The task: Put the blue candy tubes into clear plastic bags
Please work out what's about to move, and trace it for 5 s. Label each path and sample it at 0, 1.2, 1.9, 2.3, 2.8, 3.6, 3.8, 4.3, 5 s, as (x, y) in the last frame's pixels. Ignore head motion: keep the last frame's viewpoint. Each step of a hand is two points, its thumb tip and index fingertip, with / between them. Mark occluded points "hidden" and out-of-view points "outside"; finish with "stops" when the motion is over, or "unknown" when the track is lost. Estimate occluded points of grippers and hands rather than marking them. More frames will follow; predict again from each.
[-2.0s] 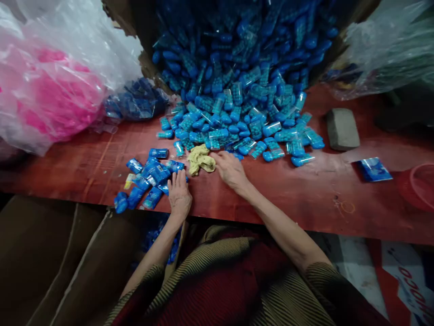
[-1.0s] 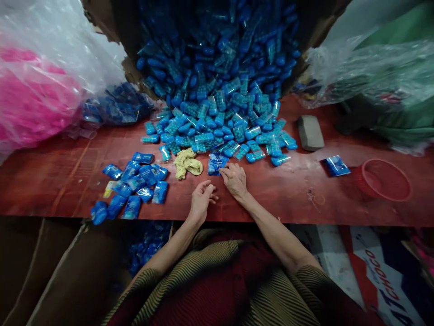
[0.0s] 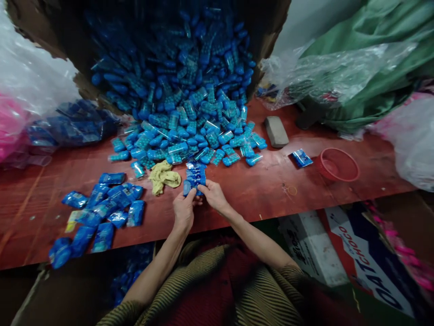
blue printed plastic sleeve: (192, 186) (199, 197) (205, 202) (201, 200) (200, 196) stops
blue candy tube: (254, 160) (250, 161) (239, 178) (237, 179) (220, 195) (217, 200) (217, 200) (215, 201) (206, 200)
left hand: (198, 188)/(195, 190) (197, 194)/(197, 197) (205, 198)/(204, 203) (195, 192)/(196, 201) (195, 191)/(196, 198) (194, 194)/(195, 202) (193, 195)/(195, 202) (191, 193)/(192, 201) (195, 192)/(195, 197)
right hand: (197, 186)/(198, 190) (249, 161)/(256, 157) (204, 195)/(202, 182) (224, 180)/(231, 169) (224, 200)/(216, 190) (219, 205)/(210, 195) (218, 205)/(210, 195) (217, 207)/(209, 196) (206, 208)/(200, 194)

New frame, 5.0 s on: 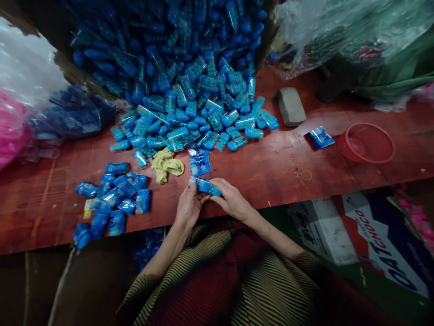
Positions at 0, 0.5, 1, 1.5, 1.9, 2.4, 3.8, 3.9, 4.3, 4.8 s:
left hand: (197, 180)/(198, 185) (201, 183)/(202, 181) (209, 183)/(207, 180) (204, 181)/(203, 176) (211, 187)/(210, 183) (210, 184)/(212, 174) (215, 188)/(215, 184) (216, 187)/(215, 184) (218, 190)/(220, 185) (214, 186)/(217, 183)
right hand: (209, 197)/(203, 183) (212, 195)/(208, 176) (215, 188)/(212, 177) (214, 193)/(212, 175) (217, 207)/(205, 174) (219, 192)/(211, 168) (218, 200)/(206, 172) (218, 201)/(207, 171) (217, 202)/(207, 174) (215, 197)/(208, 172)

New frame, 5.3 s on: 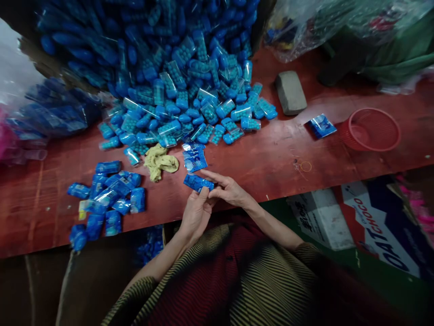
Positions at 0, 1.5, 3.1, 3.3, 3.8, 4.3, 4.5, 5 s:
blue printed plastic sleeve: (198, 183) (195, 185) (132, 179) stops
blue candy tube: (201, 184) (197, 186) (132, 179) stops
blue printed plastic sleeve: hidden hidden hidden hidden (193, 163) (192, 170) (194, 173) (188, 174)
left hand: (209, 185)/(211, 180) (201, 186)/(200, 186) (147, 184)/(118, 170) (173, 161)/(153, 150) (167, 166)/(162, 161) (195, 169)/(194, 169) (195, 171)/(193, 172) (190, 170)/(188, 173)
right hand: (206, 196)/(198, 172) (207, 194)/(198, 189) (178, 179)/(168, 173) (181, 181)/(171, 170) (203, 165)/(202, 168) (197, 172)/(195, 164) (198, 161)/(197, 166) (204, 157)/(203, 146)

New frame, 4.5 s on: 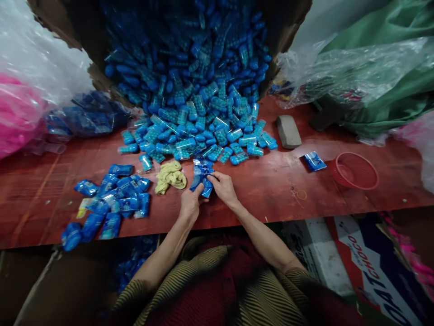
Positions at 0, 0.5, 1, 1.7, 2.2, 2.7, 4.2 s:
blue candy tube: (225, 156) (225, 156) (225, 156) (222, 159) (218, 188) (219, 194) (217, 195)
left hand: (205, 183)/(202, 185) (201, 181)/(197, 184) (205, 179)/(205, 184) (201, 187)/(201, 191) (196, 190)/(199, 194) (197, 188)/(201, 195) (194, 188)/(201, 192)
right hand: (208, 175)/(205, 179) (214, 172)/(213, 162) (210, 180)/(212, 188) (225, 159)/(222, 157) (218, 193)/(214, 182) (216, 199)/(213, 189) (215, 201)/(213, 188)

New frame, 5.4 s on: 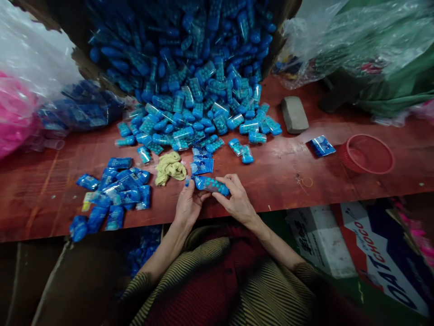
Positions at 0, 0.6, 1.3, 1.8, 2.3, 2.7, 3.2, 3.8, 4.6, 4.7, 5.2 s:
blue candy tube: (217, 187) (217, 187) (217, 188) (227, 174) (229, 174) (226, 173) (228, 173) (228, 173) (228, 173) (228, 173) (224, 174)
left hand: (194, 178)/(199, 180) (195, 178)/(197, 182) (196, 181)/(200, 186) (193, 177)/(198, 185) (203, 181)/(205, 186) (196, 182)/(202, 186) (202, 181)/(203, 187) (200, 181)/(203, 184) (204, 183)/(205, 187) (201, 182)/(203, 186) (198, 182)/(203, 186)
right hand: (215, 193)/(214, 179) (216, 193)/(215, 180) (214, 192)/(214, 183) (218, 184)/(217, 174) (212, 190)/(209, 196) (225, 176)/(224, 167) (206, 195)/(204, 197) (211, 197)/(207, 190) (212, 197)/(206, 196) (219, 192)/(211, 189) (220, 181)/(219, 173)

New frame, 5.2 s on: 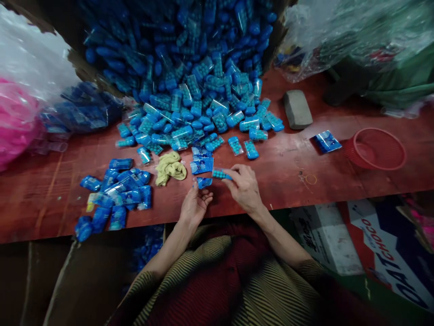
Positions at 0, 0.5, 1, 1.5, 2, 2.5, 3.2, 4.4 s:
blue candy tube: (223, 174) (222, 175) (222, 175) (222, 175) (222, 175) (221, 174) (219, 184) (212, 189)
left hand: (198, 182)/(202, 186) (205, 182)/(205, 186) (205, 179)/(206, 182) (202, 177)/(204, 180) (200, 181)/(202, 184) (196, 182)/(200, 184) (196, 181)/(199, 185) (207, 183)/(210, 173)
right hand: (220, 181)/(219, 173) (211, 189)/(213, 199) (213, 190)/(208, 195) (205, 199)/(203, 192) (225, 178)/(222, 168) (221, 182)/(218, 170) (222, 190)/(215, 182) (214, 197)/(215, 172)

